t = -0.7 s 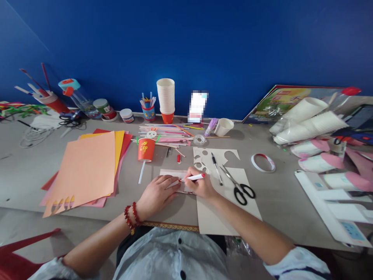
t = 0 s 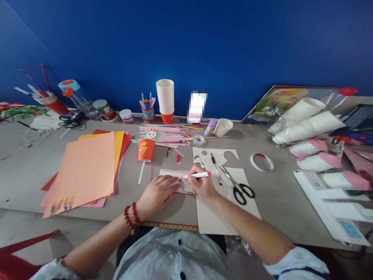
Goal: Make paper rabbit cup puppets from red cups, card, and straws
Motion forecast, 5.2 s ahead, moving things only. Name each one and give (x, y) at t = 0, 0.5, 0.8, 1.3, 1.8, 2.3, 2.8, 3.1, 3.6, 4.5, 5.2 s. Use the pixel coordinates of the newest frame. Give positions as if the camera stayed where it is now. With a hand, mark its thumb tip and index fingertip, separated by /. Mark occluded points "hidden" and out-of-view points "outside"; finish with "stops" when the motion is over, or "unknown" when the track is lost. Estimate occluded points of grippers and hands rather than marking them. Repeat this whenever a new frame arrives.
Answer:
white marker with red end: (199, 175) (196, 176) (196, 176) (196, 176) (196, 175) (200, 173) (207, 170) (208, 178) (205, 181) (203, 182) (207, 181)
right hand: (189, 175)/(190, 179) (187, 177)/(189, 181) (187, 177)/(189, 181) (187, 177)/(188, 181) (187, 177)/(189, 180) (190, 174)/(191, 178) (195, 171)/(197, 172) (197, 179)/(200, 182) (194, 180)/(198, 184) (193, 181)/(196, 184) (195, 180)/(199, 185)

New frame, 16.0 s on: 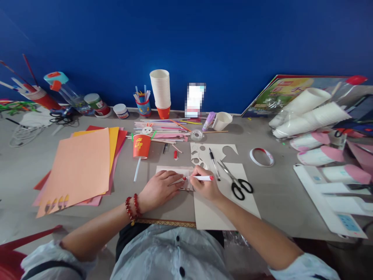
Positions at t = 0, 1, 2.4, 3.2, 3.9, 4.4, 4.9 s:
white marker with red end: (202, 178) (203, 178) (202, 178) (202, 178) (206, 175) (216, 174) (208, 174)
left hand: (179, 192)/(185, 183) (179, 192)/(185, 183) (179, 192)/(185, 183) (179, 192)/(185, 183) (179, 192)/(185, 184) (177, 186)/(181, 184) (168, 176)/(177, 174)
right hand: (192, 177)/(196, 181) (192, 177)/(196, 181) (192, 177)/(196, 182) (192, 177)/(196, 182) (194, 173)/(197, 176) (205, 166)/(202, 162) (200, 167)/(196, 163)

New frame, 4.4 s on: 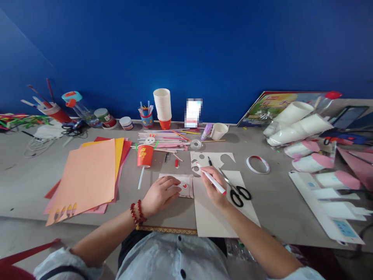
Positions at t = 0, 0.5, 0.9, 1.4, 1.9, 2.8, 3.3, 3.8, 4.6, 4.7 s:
white marker with red end: (213, 181) (207, 181) (208, 183) (211, 170) (213, 166) (209, 175) (206, 183) (204, 190) (220, 148) (220, 149)
red marker cap: (177, 163) (177, 163) (177, 163) (177, 163) (177, 163) (186, 167) (193, 180) (193, 186) (210, 146) (210, 146)
left hand: (178, 193)/(182, 191) (170, 184)/(178, 182) (172, 185)/(179, 182) (173, 187)/(180, 184) (175, 186)/(179, 183) (186, 168)/(190, 167) (191, 180)/(196, 176) (191, 176)/(194, 178) (138, 160)/(136, 156) (138, 158)/(130, 152)
right hand: (203, 173)/(200, 170) (199, 175)/(195, 171) (200, 175)/(195, 168) (216, 170)/(209, 155) (215, 166)/(210, 156) (208, 177)/(201, 171) (204, 184)/(198, 181) (198, 190)/(198, 192) (215, 152)/(211, 148) (210, 157)/(205, 153)

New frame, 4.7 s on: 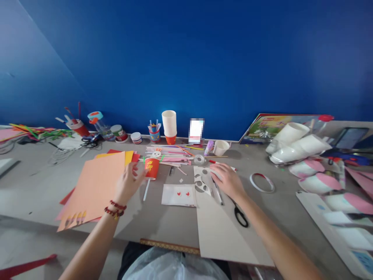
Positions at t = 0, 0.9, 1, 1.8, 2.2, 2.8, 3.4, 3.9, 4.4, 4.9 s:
red cup rabbit puppet: (152, 168) (175, 181) (176, 182) (164, 188) (163, 188) (153, 187) (153, 181) stops
thin white tape roll: (262, 183) (262, 183) (262, 183) (262, 183) (262, 183) (262, 183) (262, 183) (262, 183) (262, 183) (238, 187)
small paper cutout with red heart: (187, 194) (187, 194) (187, 194) (187, 194) (187, 194) (187, 193) (189, 193) (195, 208) (195, 198) (207, 210)
left hand: (145, 170)/(139, 164) (178, 188)/(169, 172) (179, 188)/(169, 172) (166, 186)/(162, 172) (164, 185)/(159, 172) (155, 184)/(147, 174) (167, 190)/(167, 179) (191, 203)/(191, 204) (191, 201)/(191, 203) (198, 210)/(199, 214)
right hand: (212, 172)/(208, 168) (181, 187)/(182, 172) (180, 186)/(181, 172) (194, 191)/(191, 189) (201, 190)/(198, 190) (193, 195)/(187, 193) (194, 194)/(189, 195) (192, 209)/(192, 209) (223, 185)/(220, 184) (246, 197)/(244, 199)

